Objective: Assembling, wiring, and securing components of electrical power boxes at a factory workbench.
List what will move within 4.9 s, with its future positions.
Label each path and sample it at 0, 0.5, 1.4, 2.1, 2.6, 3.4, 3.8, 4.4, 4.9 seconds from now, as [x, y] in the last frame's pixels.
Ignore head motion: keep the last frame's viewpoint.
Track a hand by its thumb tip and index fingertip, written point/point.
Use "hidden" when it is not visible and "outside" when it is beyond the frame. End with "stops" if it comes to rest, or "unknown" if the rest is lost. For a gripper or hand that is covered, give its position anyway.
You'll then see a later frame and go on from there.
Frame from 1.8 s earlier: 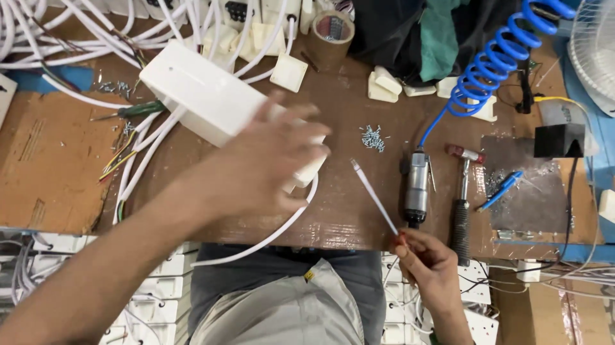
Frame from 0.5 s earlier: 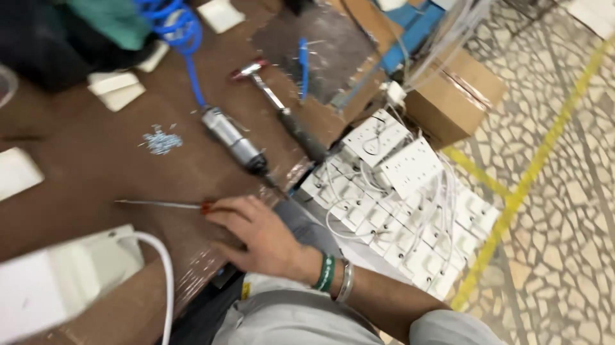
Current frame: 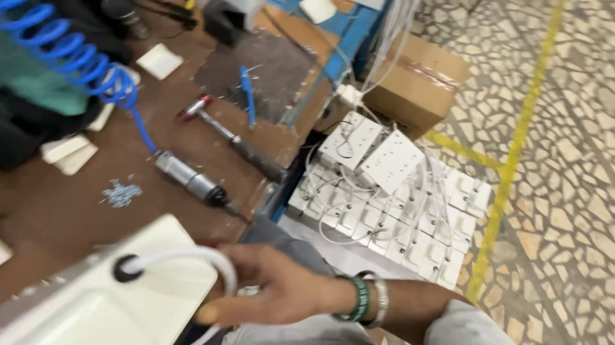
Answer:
white power box with cable: [106, 292] [472, 112] [487, 172] [484, 140] [483, 156] [447, 137] [435, 141] [409, 157] [409, 157]
red-handled screwdriver: [152, 242] [163, 232] stops

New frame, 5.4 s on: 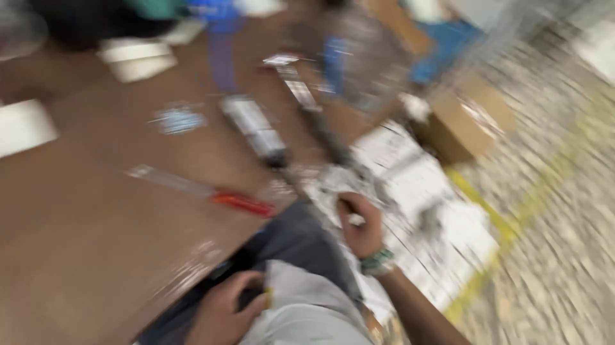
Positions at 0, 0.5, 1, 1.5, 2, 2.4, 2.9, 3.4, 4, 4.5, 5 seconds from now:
white power box with cable: hidden hidden hidden outside outside outside [3, 323] [0, 331] [40, 310] stops
red-handled screwdriver: [207, 193] [90, 277] [65, 288] stops
red-headed mallet with black grip: [310, 107] [310, 107] [310, 107] [310, 107] [310, 107] [310, 107] [310, 107] [310, 107] [276, 107] [235, 198] [232, 191]
left hand: [266, 301]/[260, 278] outside unknown
right hand: [339, 206]/[339, 196] [155, 255]/[153, 243] [178, 225]/[181, 218] [170, 237]/[172, 226] [113, 282]/[113, 269] [180, 221]/[179, 216] [114, 297]/[127, 272] [195, 254]/[189, 237] [283, 127]/[288, 105] [243, 223]/[241, 193] [227, 220]/[233, 187]

